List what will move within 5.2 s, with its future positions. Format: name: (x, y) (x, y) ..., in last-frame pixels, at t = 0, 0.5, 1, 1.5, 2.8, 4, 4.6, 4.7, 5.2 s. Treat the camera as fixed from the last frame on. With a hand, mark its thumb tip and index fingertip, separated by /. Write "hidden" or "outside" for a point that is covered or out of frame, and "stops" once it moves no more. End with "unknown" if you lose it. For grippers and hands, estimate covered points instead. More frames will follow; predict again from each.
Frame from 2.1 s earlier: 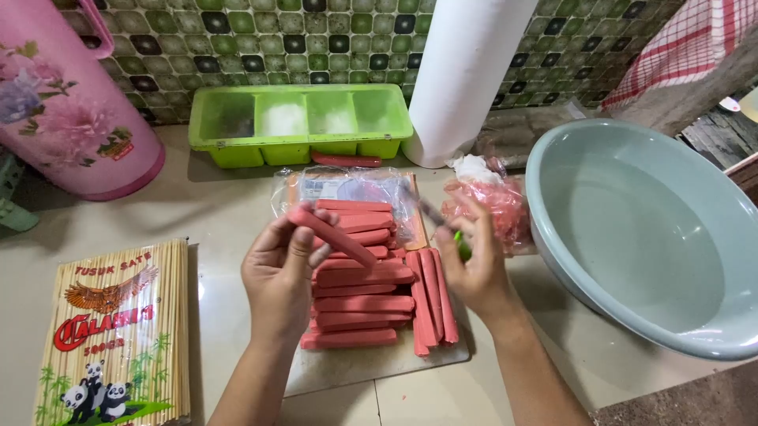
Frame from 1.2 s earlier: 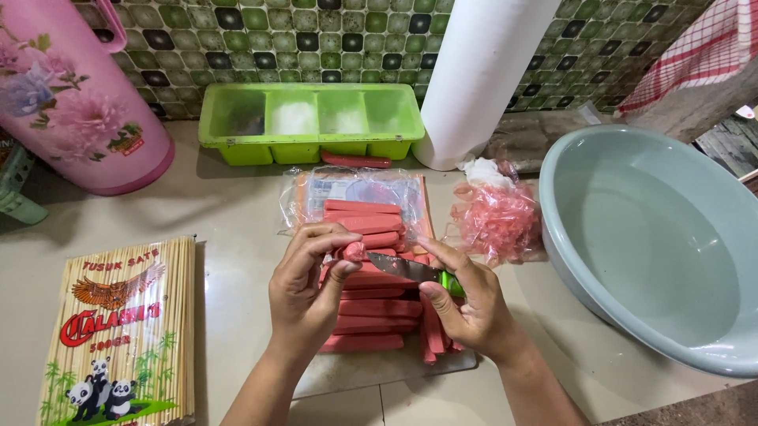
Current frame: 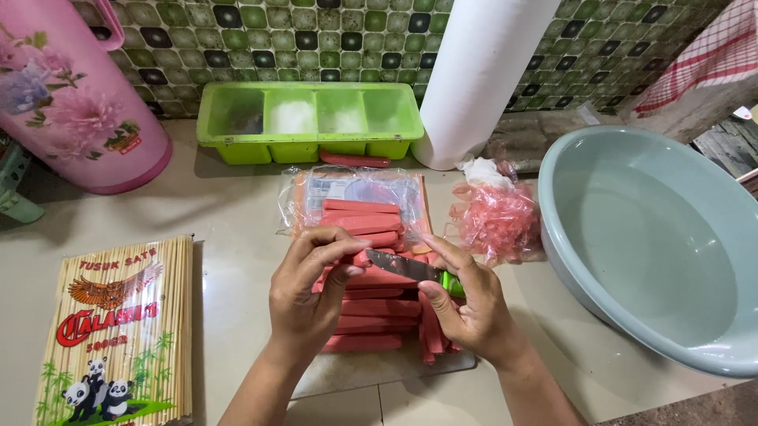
small knife with green handle: (424, 273) (425, 274) (424, 267) (430, 278) (427, 279) (412, 268) (428, 256) (424, 261) (406, 276)
pink sausage: (355, 259) (353, 252) (327, 259) (359, 255) (361, 248) (386, 272) (363, 267) (363, 268) (380, 268)
left hand: (352, 258)/(364, 242) (346, 252)/(354, 237) (372, 259)/(370, 250) (359, 262)/(353, 242) (362, 258)/(368, 249) (374, 281)/(370, 247) (367, 269)/(368, 250) (360, 267)/(368, 251) (370, 269)/(382, 250)
right hand: (426, 286)/(431, 237) (425, 289)/(431, 239) (425, 279)/(430, 235) (433, 286)/(428, 239) (422, 289)/(439, 251) (429, 286)/(404, 256) (441, 272)/(422, 244) (435, 275)/(418, 246) (421, 295)/(396, 263)

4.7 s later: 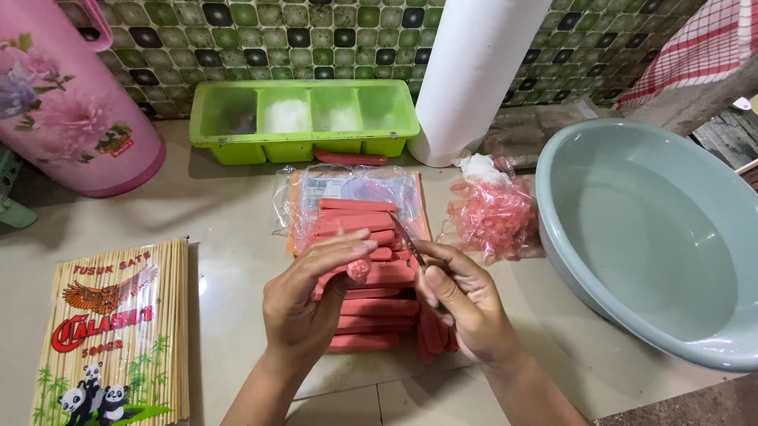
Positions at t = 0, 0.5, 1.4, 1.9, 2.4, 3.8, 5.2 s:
small knife with green handle: (420, 260) (401, 276) (403, 266) (414, 254) (403, 262) (405, 282) (414, 282)
pink sausage: (358, 269) (374, 268) (378, 269) (384, 258) (387, 268) (347, 257) (352, 258)
left hand: (355, 268)/(362, 251) (365, 270)/(376, 250) (382, 277)/(378, 253) (381, 272)/(381, 242) (406, 293)/(382, 252) (339, 252)/(353, 237) (357, 270)/(355, 247)
right hand: (431, 274)/(414, 245) (417, 295)/(392, 263) (418, 290)/(397, 251) (425, 274)/(409, 235) (414, 281)/(395, 245) (420, 296)/(402, 264) (426, 295)/(406, 265)

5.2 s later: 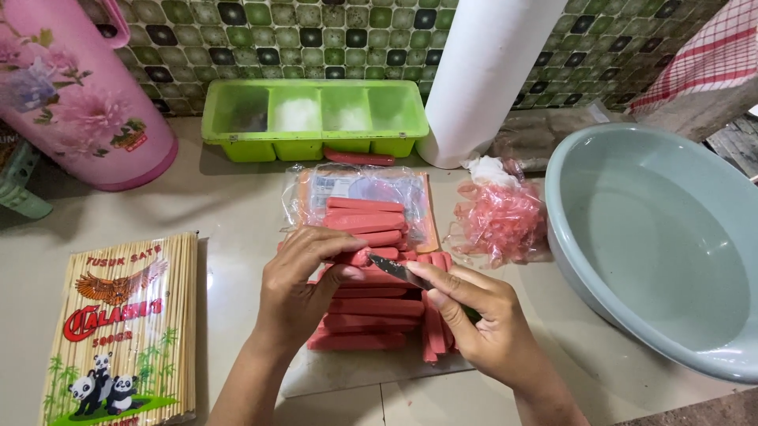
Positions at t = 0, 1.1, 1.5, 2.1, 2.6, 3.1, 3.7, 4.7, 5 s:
small knife with green handle: (420, 282) (406, 268) (420, 267) (415, 289) (412, 264) (430, 243) (465, 231) (507, 221) (490, 222)
pink sausage: (359, 257) (369, 282) (388, 282) (381, 272) (381, 262) (326, 237) (294, 218) (297, 220) (313, 226)
clear pinkish plastic sausage casing: hidden hidden hidden hidden hidden (387, 234) (405, 212) (555, 166) (555, 166)
left hand: (364, 268)/(362, 245) (385, 293)/(380, 286) (386, 284)/(388, 270) (367, 272)/(381, 257) (379, 272)/(379, 249) (309, 247)/(303, 224) (247, 225)/(247, 205) (250, 221)/(251, 202) (271, 222)/(261, 199)
right hand: (432, 295)/(413, 265) (416, 289)/(411, 254) (431, 283)/(413, 248) (415, 295)/(392, 263) (422, 276)/(405, 242) (436, 253)/(424, 224) (467, 230)/(468, 202) (502, 233)/(512, 219) (475, 226)/(501, 192)

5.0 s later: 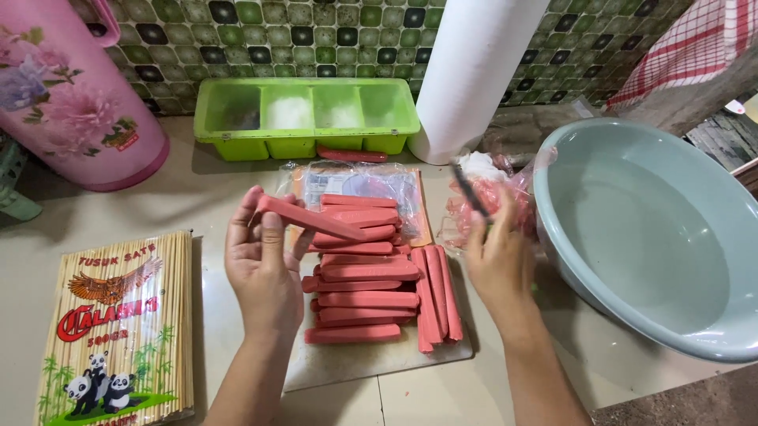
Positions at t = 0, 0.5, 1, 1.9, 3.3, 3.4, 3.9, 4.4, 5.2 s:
small knife with green handle: (482, 213) (399, 265) (407, 248) (415, 248) (498, 212) (501, 214) (474, 214) (467, 212) (468, 220)
pink sausage: (310, 219) (339, 229) (326, 236) (346, 241) (364, 239) (366, 245) (354, 233) stops
pink sausage: (352, 155) (352, 155) (352, 155) (352, 155) (352, 155) (352, 155) (352, 155) (357, 155) (359, 176)
clear pinkish plastic sausage casing: hidden hidden hidden (375, 233) (450, 206) (465, 203) hidden hidden hidden
left hand: (270, 214)/(259, 192) (307, 223)/(307, 203) (349, 242)/(332, 227) (337, 241)/(309, 225) (336, 243)/(336, 236) (336, 244)/(335, 237) (333, 225)/(336, 215) (334, 156)/(335, 155) (340, 184)/(336, 164)
right hand: (468, 218)/(492, 184) (395, 278)/(383, 250) (409, 259)/(396, 228) (419, 248)/(409, 217) (504, 197)/(504, 180) (504, 196)/(502, 178) (471, 222)/(478, 204) (457, 218)/(475, 197) (457, 221)/(471, 195)

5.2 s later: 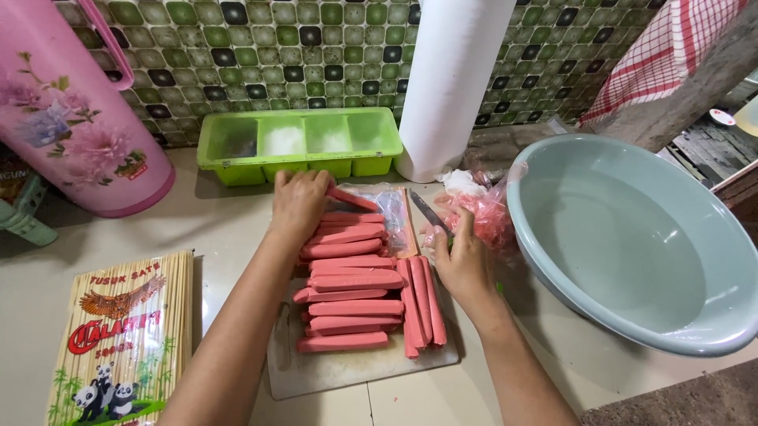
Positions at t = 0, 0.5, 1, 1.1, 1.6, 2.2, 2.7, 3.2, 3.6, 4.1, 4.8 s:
small knife with green handle: (445, 232) (394, 250) (379, 255) (377, 256) (378, 257) (378, 258) (381, 259) (417, 241) (388, 271) (387, 271) (407, 253)
pink sausage: (346, 196) (347, 216) (334, 231) (332, 232) (333, 243) (333, 237) (336, 239) (359, 266) (357, 256) (358, 257) (352, 245)
left hand: (330, 205)/(326, 187) (357, 229)/(351, 201) (337, 235)/(341, 222) (335, 237)/(338, 224) (351, 250)/(349, 234) (337, 240)/(345, 229) (345, 247)/(349, 233) (382, 266)/(384, 251) (363, 264)/(371, 242) (366, 268)/(370, 242) (356, 255)/(357, 232)
right hand: (435, 233)/(446, 209) (407, 265)/(388, 242) (396, 271)/(381, 248) (395, 271)/(378, 248) (393, 270)/(378, 247) (395, 271)/(379, 249) (394, 270)/(379, 249) (423, 254)/(419, 223) (398, 282)/(385, 254) (396, 280)/(379, 257) (408, 261)/(397, 230)

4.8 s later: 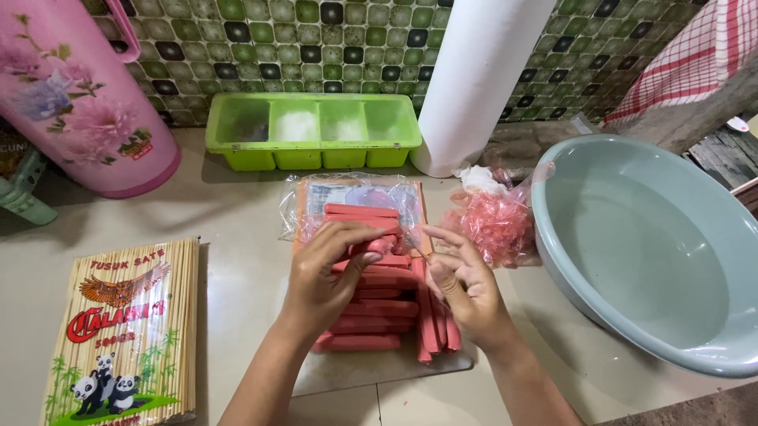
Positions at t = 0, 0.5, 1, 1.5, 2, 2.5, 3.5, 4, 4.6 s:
small knife with green handle: (431, 256) (422, 263) (422, 264) (431, 246) (424, 264) (410, 265) (428, 254) (412, 274) (405, 265)
pink sausage: (378, 246) (354, 236) (361, 240) (384, 271) (389, 254) (390, 257) (348, 247) (378, 255) (383, 257)
left hand: (378, 255)/(381, 231) (356, 239)/(353, 220) (366, 243)/(363, 227) (394, 264)/(404, 261) (385, 257)/(395, 234) (380, 260)/(398, 235) (359, 250)/(360, 220) (381, 251)/(381, 224) (380, 248)/(383, 227)
right hand: (433, 265)/(421, 229) (422, 273)/(417, 255) (421, 273)/(418, 258) (433, 261)/(434, 242) (433, 269)/(410, 250) (421, 273)/(401, 250) (437, 250)/(415, 230) (421, 277)/(400, 244) (414, 276)/(394, 249)

